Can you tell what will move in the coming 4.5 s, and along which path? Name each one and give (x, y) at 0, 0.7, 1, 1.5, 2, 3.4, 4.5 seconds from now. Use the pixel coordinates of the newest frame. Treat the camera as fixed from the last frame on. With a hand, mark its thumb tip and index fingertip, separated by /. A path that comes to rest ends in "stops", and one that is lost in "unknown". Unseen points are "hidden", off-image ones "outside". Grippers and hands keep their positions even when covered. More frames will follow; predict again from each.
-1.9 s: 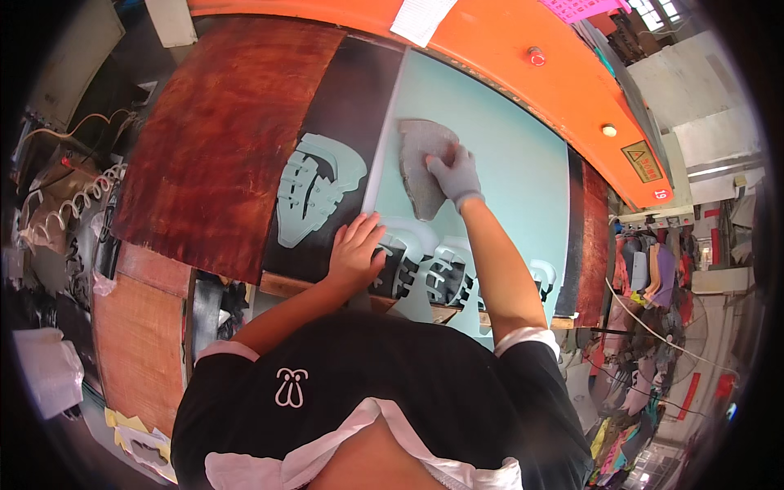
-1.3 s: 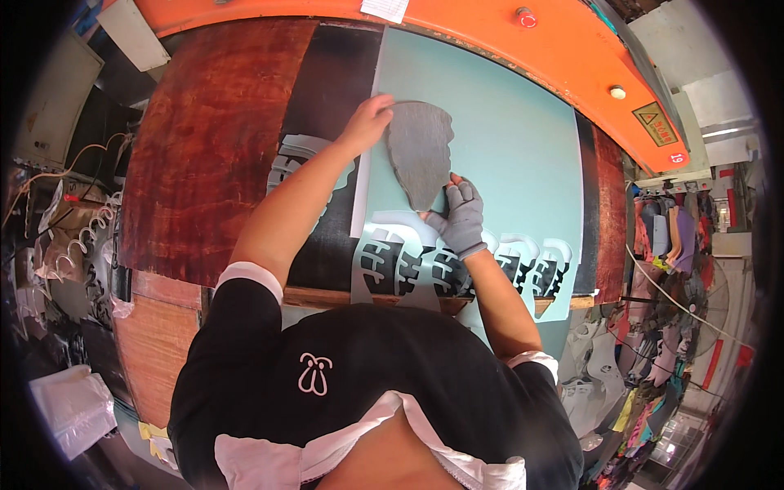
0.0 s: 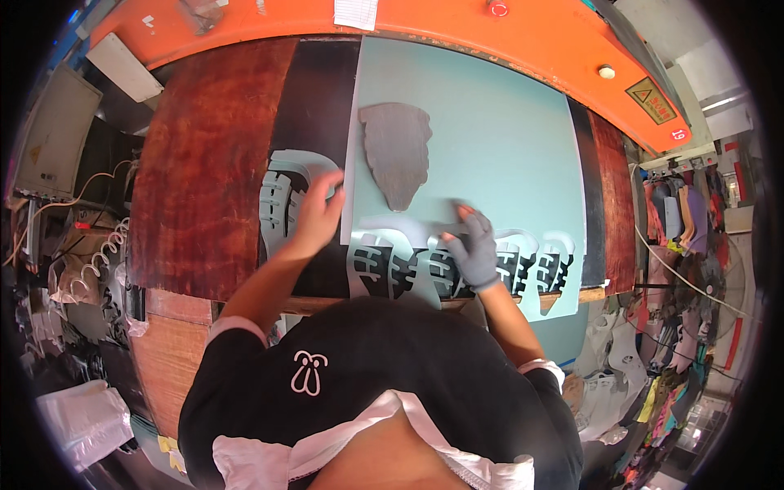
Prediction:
grey shield-shaped cutting die: (396, 151) (380, 116) (365, 131) hidden hidden (376, 238) (436, 247)
large teal sheet with cutouts: (463, 165) (461, 181) (457, 200) (455, 203) (443, 203) (434, 334) (434, 334)
red-brown sliding board with black mat: (374, 165) (382, 163) (404, 175) (396, 193) (373, 192) (350, 346) (350, 346)
stack of teal cut pieces: (290, 196) (282, 174) (280, 173) (275, 175) (270, 177) (289, 302) (289, 302)
left hand: (341, 193)/(341, 176) (326, 243)/(317, 253) (311, 204)/(303, 217) (312, 193)/(307, 206) (316, 183)/(309, 195) (362, 322)/(360, 312) (358, 323)/(357, 314)
right hand: (446, 236)/(463, 210) (506, 250)/(513, 241) (536, 199)/(541, 191) (568, 191)/(563, 194) (565, 198)/(564, 199) (356, 264)/(388, 224) (411, 272)/(445, 240)

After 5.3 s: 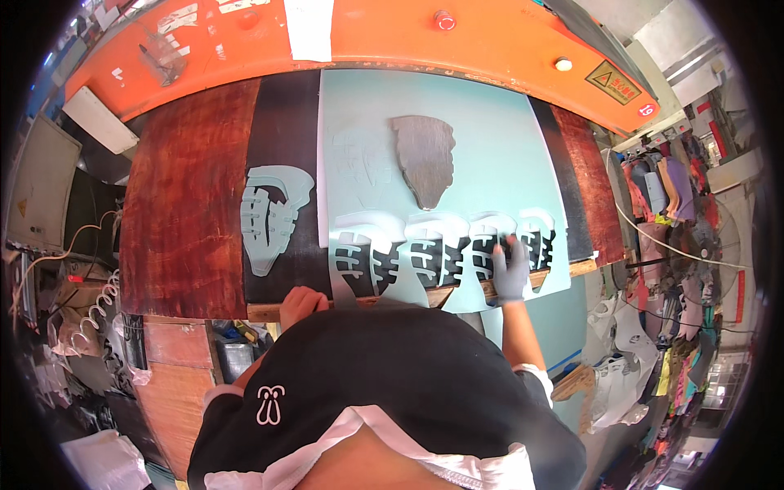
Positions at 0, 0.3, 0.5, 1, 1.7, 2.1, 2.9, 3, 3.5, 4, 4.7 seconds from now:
grey shield-shaped cutting die: (424, 156) (414, 115) (407, 88) hidden hidden (403, 86) (423, 145) (425, 146) (479, 150) (475, 157) (469, 132)
large teal sheet with cutouts: (439, 184) (445, 151) (450, 127) (429, 95) (430, 97) (439, 120) (449, 175) (449, 175) (449, 175) (449, 175) (450, 164)
red-brown sliding board with black mat: (361, 190) (389, 152) (414, 122) (389, 86) (400, 76) (416, 100) (402, 171) (402, 171) (402, 171) (402, 171) (452, 149)
stack of teal cut pieces: (273, 216) (274, 166) (279, 118) hidden hidden (291, 94) (279, 211) (279, 211) (279, 211) (279, 211) (293, 165)
left hand: (328, 302)/(324, 299) (323, 236)/(315, 243) (316, 171)/(304, 184) (315, 98)/(307, 107) (313, 95)/(304, 105) (318, 151)/(305, 166) (387, 226)/(381, 203) (386, 229)/(379, 205) (384, 234)/(378, 211) (382, 233)/(376, 211) (341, 251)/(339, 250)
right hand: (494, 249)/(506, 239) (481, 220)/(491, 213) (478, 164)/(484, 157) (557, 86)/(552, 90) (530, 117)/(531, 123) (547, 162)/(547, 169) (397, 157)/(434, 130) (407, 153)/(441, 129) (466, 156)/(492, 135) (457, 165)/(483, 146) (522, 207)/(534, 198)

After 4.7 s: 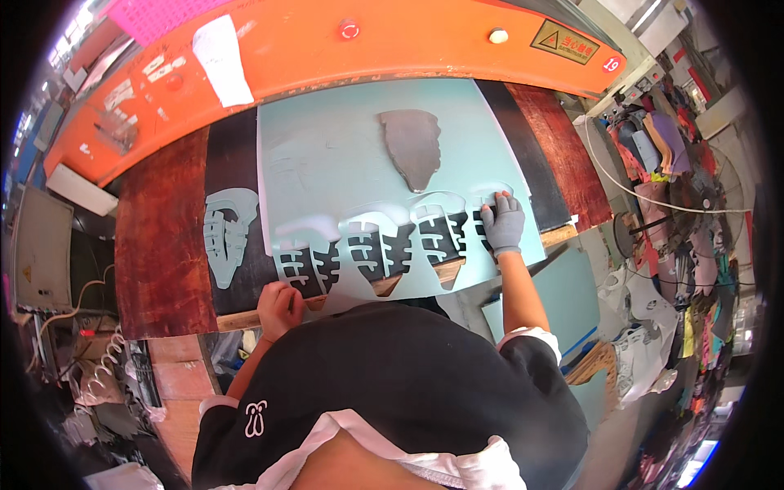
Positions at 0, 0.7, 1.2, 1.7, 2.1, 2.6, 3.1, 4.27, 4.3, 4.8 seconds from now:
grey shield-shaped cutting die: (410, 145) hidden hidden hidden (391, 97) (407, 129) (415, 141) (462, 143) stops
large teal sheet with cutouts: (386, 190) (375, 129) (376, 119) (379, 124) (381, 147) (393, 185) stops
red-brown sliding board with black mat: (349, 196) (359, 129) (370, 110) (367, 122) (354, 152) (367, 194) stops
stack of teal cut pieces: (228, 233) (218, 151) (229, 114) (237, 117) (235, 142) (234, 235) stops
left hand: (298, 294)/(295, 294) (256, 167)/(253, 175) (250, 157)/(249, 162) (257, 158)/(253, 166) (265, 209)/(264, 215) (282, 278)/(275, 272) (398, 233)/(393, 209) stops
right hand: (485, 210)/(497, 197) (495, 39)/(489, 43) (481, 111)/(484, 114) (486, 120)/(489, 126) (508, 157)/(512, 155) (384, 144)/(419, 120) (402, 150)/(432, 130) (448, 149)/(471, 130) (451, 147)/(473, 128) (447, 167)/(468, 141)

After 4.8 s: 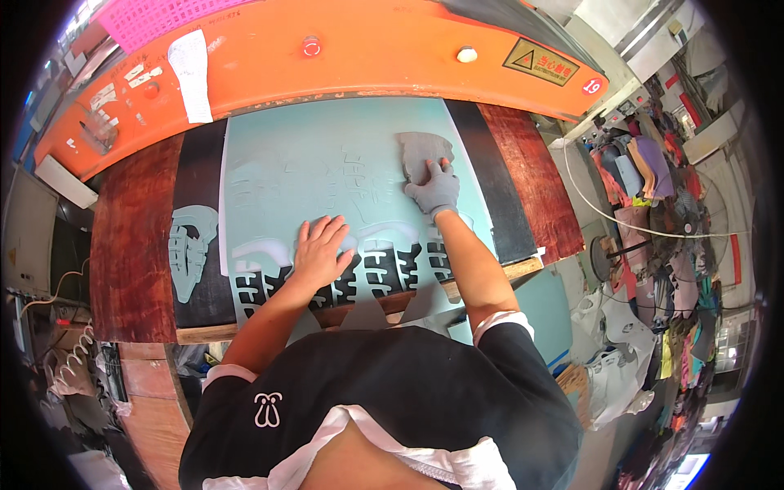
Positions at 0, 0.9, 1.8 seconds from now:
large teal sheet with cutouts: (349, 206) (349, 206) (342, 137)
red-brown sliding board with black mat: (328, 213) (328, 213) (334, 141)
stack of teal cut pieces: (191, 249) (191, 249) (202, 132)
left hand: (349, 254)/(345, 229) (349, 249)/(344, 225) (321, 177)/(310, 175)
right hand: (407, 189)/(431, 163) (487, 224)/(502, 218) (475, 85)/(467, 91)

